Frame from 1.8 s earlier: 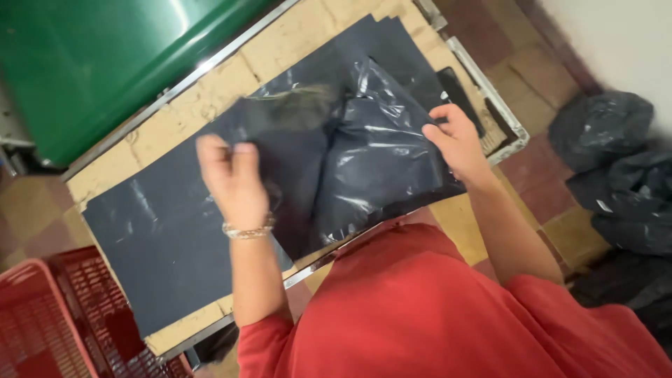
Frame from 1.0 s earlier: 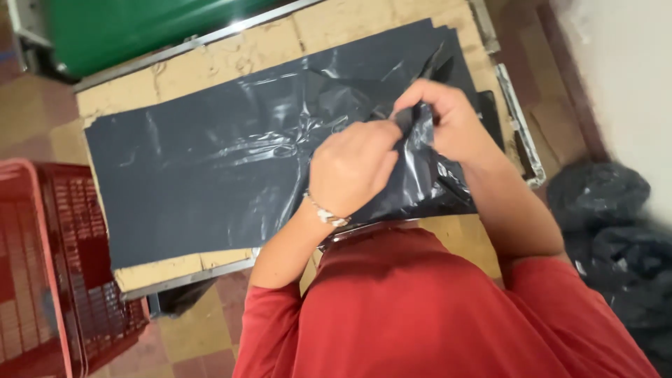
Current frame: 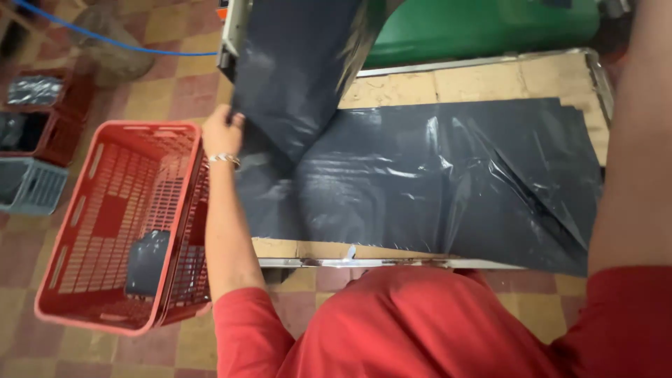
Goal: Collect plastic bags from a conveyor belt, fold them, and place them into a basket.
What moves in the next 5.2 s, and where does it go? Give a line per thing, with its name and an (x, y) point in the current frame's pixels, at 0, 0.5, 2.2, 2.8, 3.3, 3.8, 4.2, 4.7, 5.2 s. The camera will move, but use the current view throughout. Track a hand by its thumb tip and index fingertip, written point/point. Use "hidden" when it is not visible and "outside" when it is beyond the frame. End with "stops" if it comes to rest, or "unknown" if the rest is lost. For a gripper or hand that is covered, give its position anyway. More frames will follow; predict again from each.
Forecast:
stack of black plastic bags: (404, 178) (393, 178) (460, 192) (443, 197) (421, 185) (408, 182) (405, 196) (411, 191) (432, 179)
left hand: (235, 112)/(230, 113) (213, 177)/(218, 171) (525, 249)/(520, 230) (444, 243)/(423, 216) (211, 124)/(197, 118) (235, 180)/(232, 175) (284, 246)/(285, 235) (305, 244)/(303, 235) (466, 256)/(476, 228)
right hand: (475, 6)/outside (592, 103)/(590, 103) (581, 251)/(605, 230) (537, 135)/(530, 128) (536, 132)/(535, 128) unknown

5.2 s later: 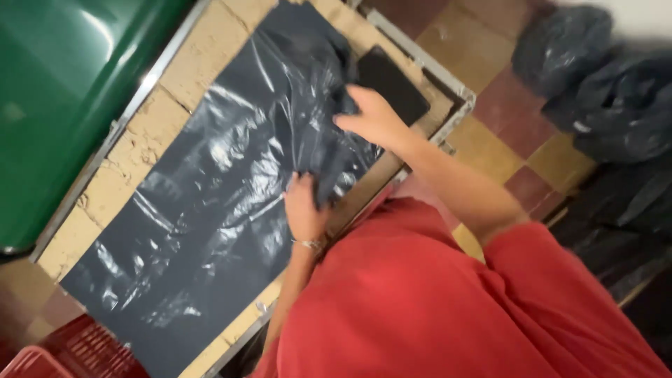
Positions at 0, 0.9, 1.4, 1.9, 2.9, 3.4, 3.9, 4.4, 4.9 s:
stack of black plastic bags: (220, 194) (235, 195) (220, 218) (153, 291) (188, 214) (205, 191) (196, 234) stops
left hand: (326, 203)/(311, 176) (333, 201)/(314, 188) (230, 198)/(194, 200) (177, 302)/(182, 267) (153, 304)/(183, 274) (276, 266)/(269, 260) (249, 331)/(245, 335) (213, 259)/(184, 250) (164, 252)/(187, 234)
right hand: (334, 127)/(345, 115) (349, 50)/(344, 45) (281, 99)/(296, 73) (80, 308)/(43, 293) (233, 124)/(241, 108) (282, 112)/(293, 101) (289, 222)/(302, 219) (177, 154)/(149, 121) (150, 168)/(141, 157)

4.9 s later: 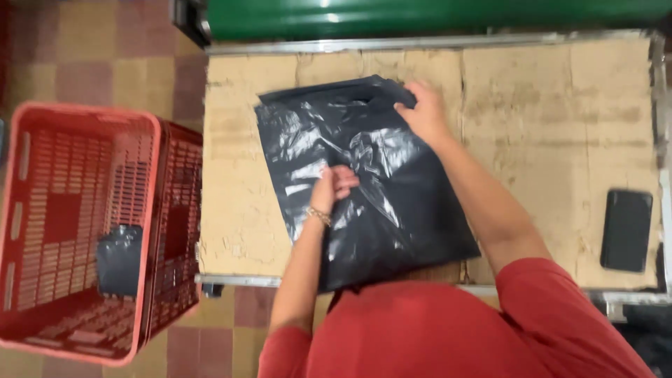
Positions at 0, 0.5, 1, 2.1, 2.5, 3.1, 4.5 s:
stack of black plastic bags: (362, 181) (377, 225) (363, 214) (360, 209) (367, 209) (413, 217) (85, 284)
left hand: (322, 167)/(348, 172) (287, 192)/(290, 194) (287, 189)/(264, 171) (308, 256)/(310, 237) (319, 267)/(317, 263) (367, 197)/(368, 208) outside
right hand: (398, 110)/(405, 97) (464, 228)/(453, 227) (449, 231)/(437, 231) (379, 257)/(375, 231) (352, 281)/(344, 245) (447, 252)/(439, 264) (114, 243)/(112, 235)

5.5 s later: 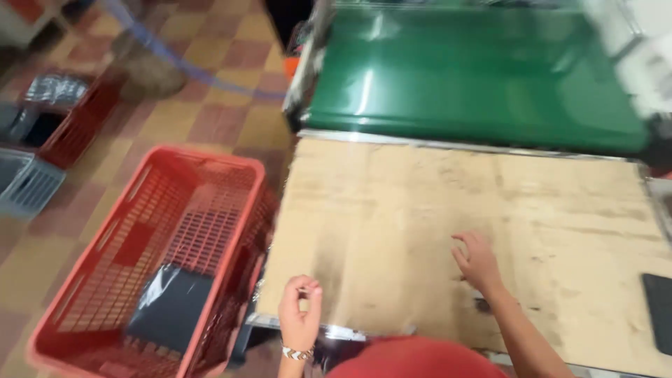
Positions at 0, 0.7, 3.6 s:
left hand: (315, 288)/(314, 283) (418, 251)/(406, 230) unknown
right hand: (453, 247)/(452, 236) (526, 265)/(534, 250) (517, 292)/(529, 268)

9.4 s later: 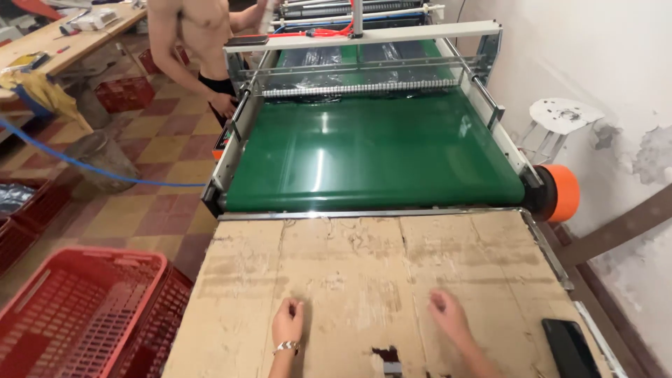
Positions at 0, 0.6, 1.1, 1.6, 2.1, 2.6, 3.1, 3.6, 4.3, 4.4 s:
stack of black plastic bags: (313, 69) (313, 69) (283, 150) (288, 226) (266, 275) (250, 265) (274, 239) (260, 229) (235, 267) (232, 266)
stack of black plastic bags: (394, 63) (394, 63) (411, 152) (434, 269) stops
left hand: (301, 301)/(298, 309) (298, 217)/(304, 220) (288, 223)/(286, 235) outside (255, 340)/(269, 309) outside (281, 254)/(285, 229) (261, 338)/(262, 339) outside outside
right hand: (429, 302)/(429, 292) (435, 216)/(429, 219) (436, 220)/(437, 226) (366, 309)/(344, 320) (340, 352)/(349, 341) (356, 340)/(355, 332) (340, 357)/(343, 355) (336, 355)/(340, 355) (334, 349)/(339, 351) (331, 340)/(349, 332)

